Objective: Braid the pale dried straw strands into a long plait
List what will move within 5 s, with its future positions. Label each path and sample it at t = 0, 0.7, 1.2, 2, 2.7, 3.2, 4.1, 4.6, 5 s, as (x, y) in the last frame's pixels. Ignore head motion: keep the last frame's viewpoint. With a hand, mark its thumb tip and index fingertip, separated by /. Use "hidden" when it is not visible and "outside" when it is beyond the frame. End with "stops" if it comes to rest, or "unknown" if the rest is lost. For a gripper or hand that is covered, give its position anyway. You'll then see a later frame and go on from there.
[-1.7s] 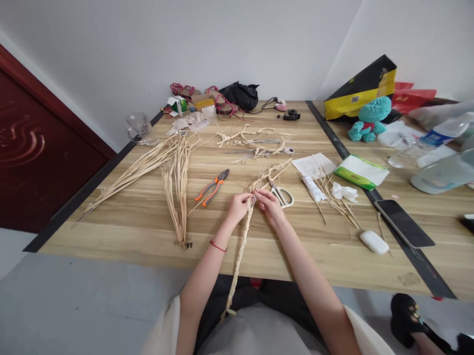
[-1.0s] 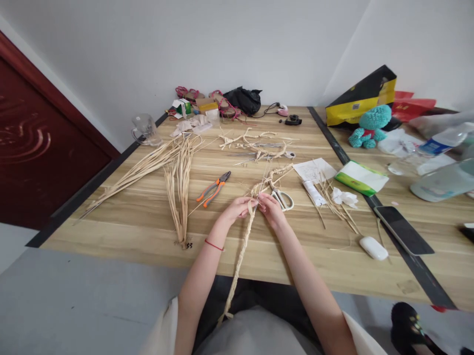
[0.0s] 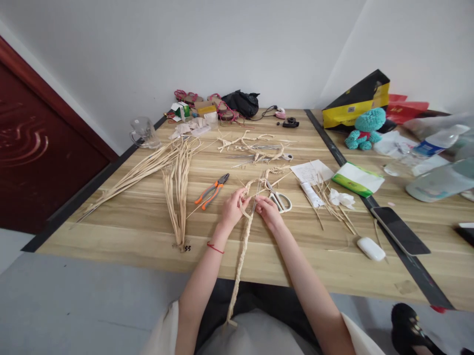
pale braided straw plait: (243, 254) (243, 253) (244, 253) (245, 254) (253, 255) (248, 255) (253, 254) stops
left hand: (250, 200)/(247, 190) (246, 201)/(252, 190) (249, 202)/(256, 197) (257, 205)/(253, 204) (259, 207)/(256, 207) (259, 207)/(252, 211) (258, 207)/(257, 211) stops

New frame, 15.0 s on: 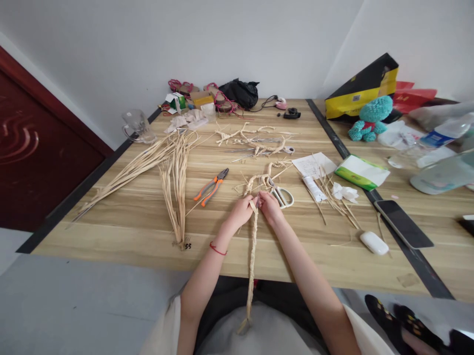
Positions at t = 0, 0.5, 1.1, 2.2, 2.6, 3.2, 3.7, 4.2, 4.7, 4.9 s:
pale braided straw plait: (253, 250) (253, 250) (253, 251) (253, 251) (249, 252) (234, 246) (232, 244) (234, 246) (238, 247) (238, 247)
left hand: (258, 200)/(257, 207) (258, 201)/(257, 207) (253, 203)/(256, 206) (258, 201)/(254, 200) (257, 203)/(259, 201) (256, 198)/(258, 198) (260, 204)/(260, 198) (258, 201)/(258, 202) (248, 194)/(243, 188) (249, 196)/(247, 195)

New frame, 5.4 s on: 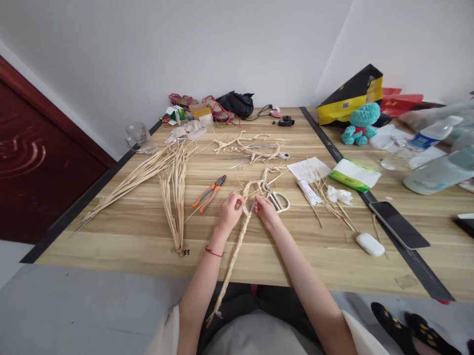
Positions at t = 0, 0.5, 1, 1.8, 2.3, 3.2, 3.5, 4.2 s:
pale braided straw plait: (236, 252) (239, 252) (239, 253) (244, 254) stops
left hand: (245, 202)/(243, 204) (250, 209)/(252, 209) stops

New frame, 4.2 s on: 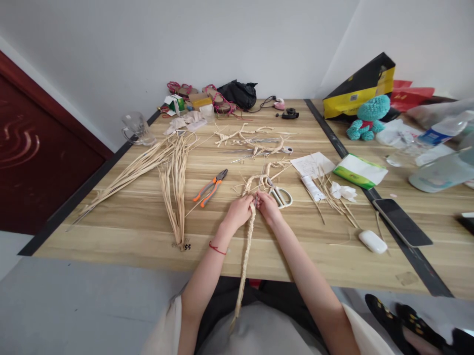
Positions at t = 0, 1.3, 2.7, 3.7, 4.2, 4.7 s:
left hand: (252, 205)/(255, 206) (253, 204)/(254, 207) (250, 195)/(251, 190) (256, 198)/(255, 201) (262, 205)/(256, 210) (258, 198)/(256, 208)

